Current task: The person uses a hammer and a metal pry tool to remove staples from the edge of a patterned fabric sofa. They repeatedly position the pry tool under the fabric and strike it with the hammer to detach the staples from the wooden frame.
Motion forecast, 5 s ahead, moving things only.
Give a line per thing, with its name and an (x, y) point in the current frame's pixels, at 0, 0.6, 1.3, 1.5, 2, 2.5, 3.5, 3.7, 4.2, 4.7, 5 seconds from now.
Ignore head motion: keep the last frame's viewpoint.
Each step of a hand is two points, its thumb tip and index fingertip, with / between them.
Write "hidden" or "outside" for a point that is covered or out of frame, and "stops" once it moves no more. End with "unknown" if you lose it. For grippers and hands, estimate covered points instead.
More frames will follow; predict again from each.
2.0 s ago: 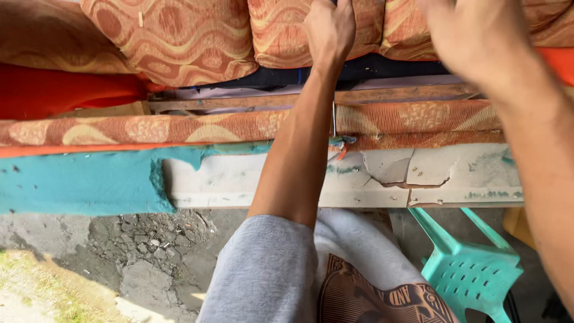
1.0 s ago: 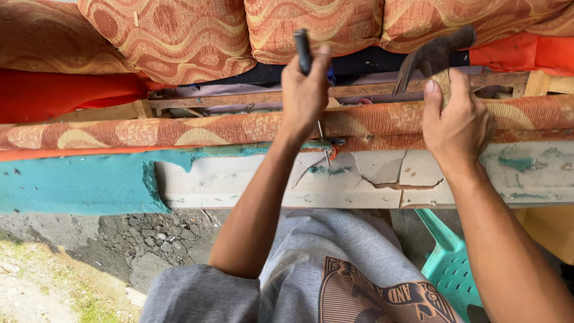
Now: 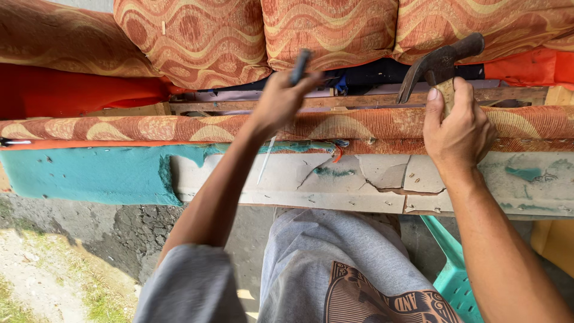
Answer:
claw hammer with wooden handle: (443, 83) (449, 80) (442, 82) (441, 88) (439, 86) (444, 84) (441, 75) (439, 73) stops
long metal pry tool with dark handle: (285, 103) (287, 95) (274, 91) (277, 94) (286, 86) (318, 72) (349, 97) (294, 156) stops
left hand: (319, 74)/(315, 94) (308, 65)/(305, 101) (240, 34)/(253, 60) (253, 52)/(263, 81) (281, 30)/(283, 68) outside/(315, 30) (377, 85)/(359, 89) (349, 140)/(332, 128) (325, 149)/(328, 133) (339, 159)/(314, 145) (334, 137)/(320, 137)
right hand: (436, 96)/(455, 83) (444, 95)/(461, 81) (436, 96)/(455, 83) (433, 100)/(453, 85) (433, 97)/(450, 86) (437, 97)/(456, 83) (432, 86)/(451, 75) (430, 82)/(450, 69) stops

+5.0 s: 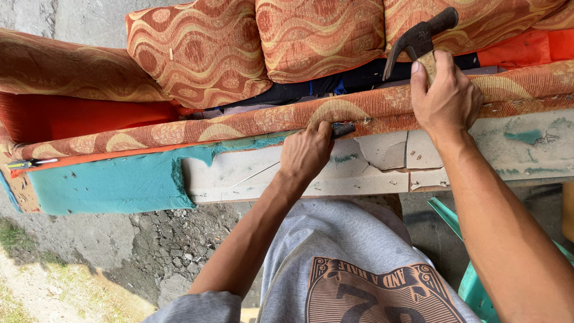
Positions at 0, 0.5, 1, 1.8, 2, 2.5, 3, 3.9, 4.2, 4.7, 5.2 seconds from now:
claw hammer with wooden handle: (424, 56) (425, 56) (435, 48) (431, 59) (427, 61) (410, 40) (292, 69) (292, 22) (364, 47) (416, 86) (415, 85)
long metal pry tool with dark handle: (294, 155) (249, 170) (142, 255) (267, 116) (271, 114) (288, 78) (297, 63) (309, 40) (315, 83) (304, 74) (254, 71)
thin orange fabric strip: hidden (290, 140) (311, 140) stops
left hand: (333, 133)/(321, 134) (263, 161)/(259, 161) (166, 223)/(155, 236) (289, 84)/(291, 112) (292, 84)/(295, 112) (306, 59)/(309, 86) (326, 62)/(324, 69) (321, 26)/(327, 50) outside/(314, 21) (295, 20)/(295, 36) (262, 37)/(272, 73)
right hand: (418, 67)/(435, 55) (420, 64)/(434, 55) (431, 58)/(444, 55) (429, 71)/(441, 62) (425, 74)/(437, 64) (409, 57)/(411, 57) (304, 97)/(316, 62) (296, 29)/(326, 21) (362, 61)/(376, 51) (407, 91)/(419, 86) (407, 91)/(419, 85)

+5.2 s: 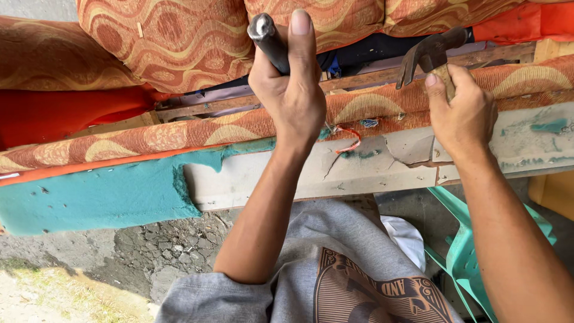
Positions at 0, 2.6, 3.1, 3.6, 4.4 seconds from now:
claw hammer with wooden handle: (438, 69) hidden (451, 38) stops
long metal pry tool with dark handle: (283, 63) (324, 66) (308, 39) (360, 31) (252, 89)
left hand: (298, 20)/(301, 64) outside outside outside/(376, 12) (210, 38)/(226, 73)

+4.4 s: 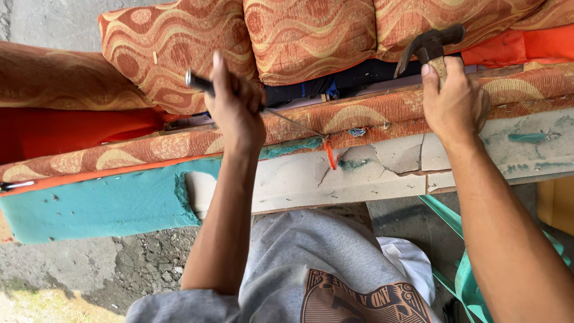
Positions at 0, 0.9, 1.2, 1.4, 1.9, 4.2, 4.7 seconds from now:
long metal pry tool with dark handle: (251, 105) (277, 75) (278, 83) (291, 94) (282, 75) (315, 82) (311, 74)
left hand: (215, 61)/(228, 91) (255, 14)/(258, 48) (271, 39)/(274, 55) (278, 43)/(277, 62) (277, 10)/(278, 51) (315, 17)/(318, 35) (316, 7)/(316, 32)

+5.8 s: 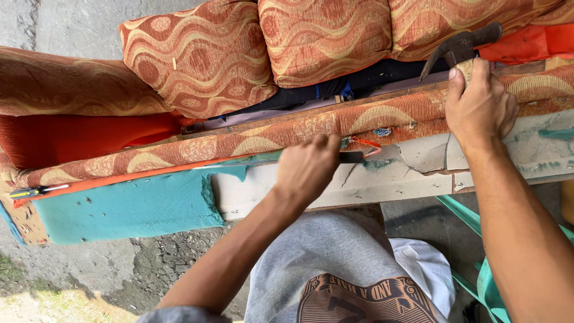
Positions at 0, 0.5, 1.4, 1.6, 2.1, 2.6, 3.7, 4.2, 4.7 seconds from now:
claw hammer with wooden handle: (464, 63) (459, 64) (460, 62) (461, 62) (455, 62) (447, 61) (450, 73) (459, 74) (451, 63)
long metal pry tool with dark handle: (287, 161) (297, 142) (303, 123) (303, 112) (296, 116) (303, 119) (282, 155) (332, 143) (326, 118)
left hand: (331, 151)/(327, 145) (332, 143)/(328, 140) (337, 144)/(330, 144) (347, 139)/(341, 138) (334, 139)/(324, 135) (327, 139)/(323, 141) (319, 154)/(312, 156) (341, 144)/(338, 137) (362, 144)/(354, 142)
right hand: (455, 74)/(474, 70) (450, 74)/(469, 69) (449, 71)/(468, 67) (448, 70)/(472, 61) (446, 71)/(464, 69) (441, 69)/(456, 70) (441, 80)/(459, 78) (449, 86)/(466, 82) (449, 78)/(455, 75)

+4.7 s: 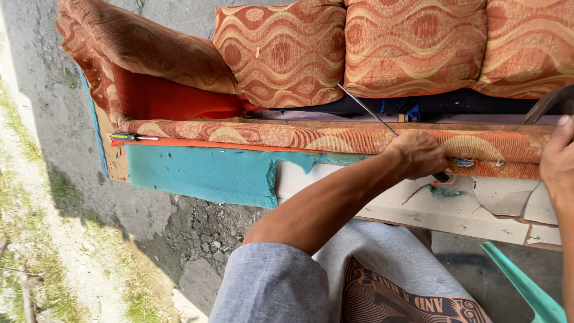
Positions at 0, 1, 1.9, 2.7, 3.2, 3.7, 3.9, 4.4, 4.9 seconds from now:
claw hammer with wooden handle: (561, 109) outside outside (529, 207) (510, 208) (494, 206) (501, 214) outside outside
long metal pry tool with dark handle: (397, 135) (190, 181) (209, 180) (392, 166) (367, 166) (364, 173) (362, 177) (384, 168) (351, 177)
thin orange fabric strip: (448, 179) (448, 179) (448, 179) (448, 179) (445, 167) (440, 163) (439, 161) (434, 156) hidden
left hand: (430, 169)/(421, 166) (226, 147)/(223, 147) (251, 158)/(245, 157) (424, 162)/(436, 155) (409, 164)/(408, 157) (408, 175)/(412, 163) (403, 174)/(399, 172) (415, 163)/(404, 166) (395, 156)/(386, 157)
right hand: (553, 125)/(561, 123) (568, 131)/outside outside (514, 207)/(537, 206) (460, 189)/(481, 175) (477, 214)/(509, 196) (487, 221)/(515, 205) outside (434, 171)/(425, 167)

